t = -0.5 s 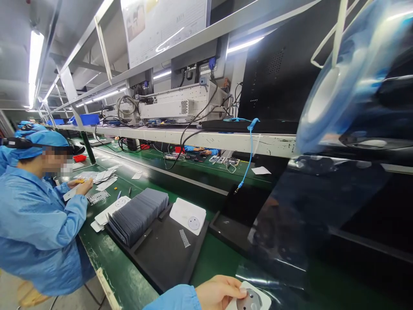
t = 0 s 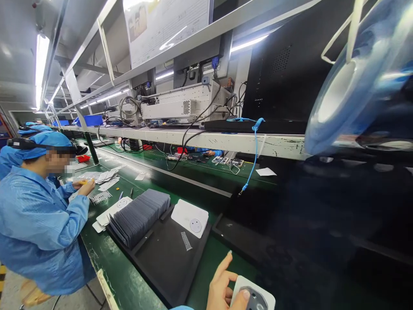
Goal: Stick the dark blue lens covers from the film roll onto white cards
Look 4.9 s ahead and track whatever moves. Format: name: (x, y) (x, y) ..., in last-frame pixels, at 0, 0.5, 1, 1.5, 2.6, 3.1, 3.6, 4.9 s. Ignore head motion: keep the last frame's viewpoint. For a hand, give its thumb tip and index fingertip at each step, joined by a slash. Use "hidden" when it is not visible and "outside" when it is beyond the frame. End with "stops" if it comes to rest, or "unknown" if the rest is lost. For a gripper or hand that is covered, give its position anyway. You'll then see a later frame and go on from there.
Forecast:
white phone-shaped card: (252, 301) outside outside outside outside outside outside outside
left hand: (247, 294)/(244, 290) outside/(261, 307) outside outside/(264, 295) outside stops

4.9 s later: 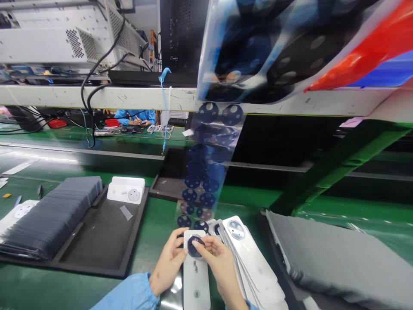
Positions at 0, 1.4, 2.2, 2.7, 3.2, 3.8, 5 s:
white phone-shaped card: (196, 270) (197, 275) (196, 276) (199, 258) (249, 258) (255, 261) (256, 266)
white phone-shaped card: (125, 192) (125, 192) (125, 192) (125, 192) (125, 192) (125, 195) (171, 258)
dark blue round lens cover: (196, 246) (197, 250) (194, 248) (192, 235) (243, 236) (247, 242) (244, 241)
left hand: (192, 247)/(189, 231) (197, 253)/(188, 236) (187, 240)/(184, 236) (190, 242)/(183, 225) (143, 210)/(149, 196) (123, 198)/(124, 188) (180, 235)/(181, 242)
right hand: (194, 242)/(199, 242) (195, 240)/(193, 238) (189, 247)/(193, 236) (193, 253)/(206, 227) (239, 249)/(248, 228) (239, 249)/(253, 229) (190, 247)/(184, 226)

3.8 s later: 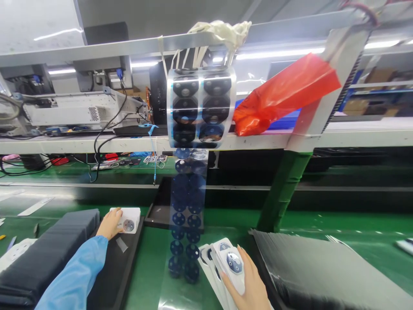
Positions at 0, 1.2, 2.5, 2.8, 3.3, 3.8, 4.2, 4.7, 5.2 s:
white phone-shaped card: (123, 224) (165, 284) (171, 282) (166, 270) (156, 253) (179, 282) (182, 283) (184, 283) (185, 283)
dark blue round lens cover: (175, 267) (175, 267) (179, 269) (177, 276) (188, 261) (185, 263) (186, 262) stops
clear film strip of lens covers: (188, 207) (191, 200) (193, 198) (192, 198) (192, 191) stops
left hand: (121, 227)/(123, 218) (173, 261)/(175, 269) (177, 257)/(181, 263) (171, 252)/(170, 254) (150, 242)/(137, 233) (183, 266)/(182, 252) (186, 269)/(185, 254) stops
right hand: (227, 269)/(238, 248) (184, 274)/(177, 251) (182, 270)/(183, 273) (176, 281)/(174, 276) (189, 261)/(193, 264) (187, 260)/(193, 257) (188, 259)/(195, 258) stops

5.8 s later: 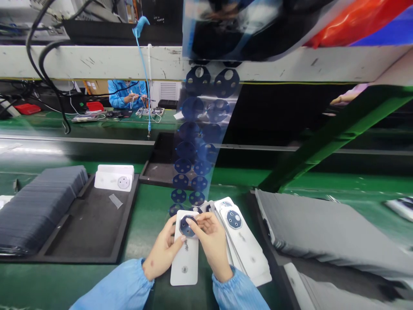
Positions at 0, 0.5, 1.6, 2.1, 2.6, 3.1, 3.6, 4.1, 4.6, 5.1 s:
white phone-shaped card: (185, 249) (187, 249) (186, 243) (188, 247) (188, 246) (187, 248) (189, 251) (190, 253) (195, 251) (234, 234)
dark blue round lens cover: (188, 226) (188, 226) (183, 220) (187, 226) (188, 227) (187, 226) (189, 227) (190, 229) (195, 234) (231, 219)
left hand: (188, 234)/(184, 215) (188, 235)/(184, 215) (184, 233)/(177, 212) (188, 238)/(183, 217) (189, 239)/(184, 218) (189, 239)/(183, 216) (191, 242)/(186, 218) (193, 243)/(186, 219) (198, 271)/(193, 223) (129, 197)/(132, 180)
right hand: (189, 220)/(197, 221) (187, 222)/(194, 218) (191, 224)/(191, 204) (192, 221)/(196, 212) (191, 221)/(194, 214) (194, 220)/(191, 210) (190, 223)/(193, 214) (190, 220)/(193, 216) (187, 245)/(204, 216) (229, 220)/(241, 201)

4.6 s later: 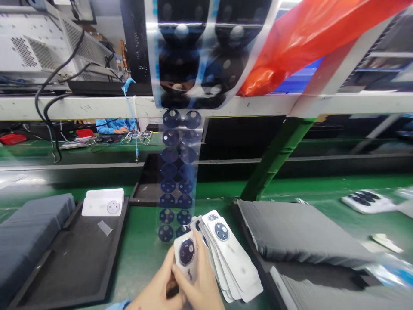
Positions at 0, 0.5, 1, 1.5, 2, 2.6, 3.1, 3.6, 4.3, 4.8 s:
white phone-shaped card: (187, 269) (225, 248) (222, 238) (233, 252) (236, 261) stops
white phone-shaped card: (102, 206) (102, 206) (104, 207) (99, 203) (159, 270) (159, 262) (132, 230) (162, 270) (172, 272) (171, 273)
dark blue round lens cover: (187, 251) (221, 233) (225, 239) (231, 241) stops
dark blue round lens cover: hidden (185, 257) (185, 257) (185, 257) (176, 253) (170, 254) (182, 243) (189, 241) (176, 250) (177, 250)
clear film strip of lens covers: (178, 172) (178, 172) (178, 172) (178, 172) (173, 179) (171, 172) stops
left hand: (189, 287)/(183, 239) (121, 221)/(124, 203) (106, 210)/(106, 198) (102, 193)/(97, 184) (159, 233)/(169, 233) (163, 235)/(167, 241) (131, 226)/(131, 221) (165, 243)/(159, 226) (172, 252)/(169, 229) (174, 253)/(171, 230)
right hand: (178, 262)/(193, 231) (218, 233)/(226, 213) (212, 232)/(220, 213) (200, 239)/(200, 219) (178, 257)/(176, 236) (177, 252)/(171, 256) (181, 245)/(183, 227) (188, 237)/(187, 238) (175, 244)/(181, 242) (176, 244)/(183, 240)

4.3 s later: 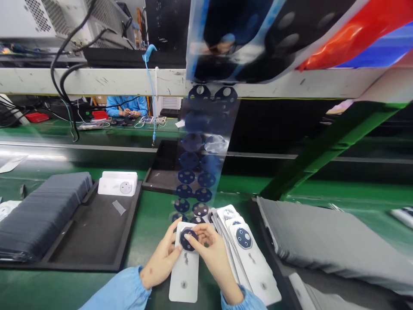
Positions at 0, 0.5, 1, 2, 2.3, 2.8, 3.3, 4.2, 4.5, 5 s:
left hand: (185, 241)/(181, 217) (187, 243)/(183, 218) (186, 244)/(182, 218) (186, 244)/(182, 219) (187, 242)/(182, 219) (187, 241)/(182, 221) (184, 238)/(176, 220) (187, 241)/(176, 222) (180, 236)/(175, 220) (186, 245)/(180, 226)
right hand: (187, 234)/(193, 231) (188, 233)/(196, 230) (189, 233)/(196, 230) (188, 233)/(196, 229) (188, 233)/(195, 230) (188, 233)/(193, 228) (187, 236)/(197, 223) (192, 232)/(191, 232) (185, 240)/(188, 227) (189, 232)/(195, 233)

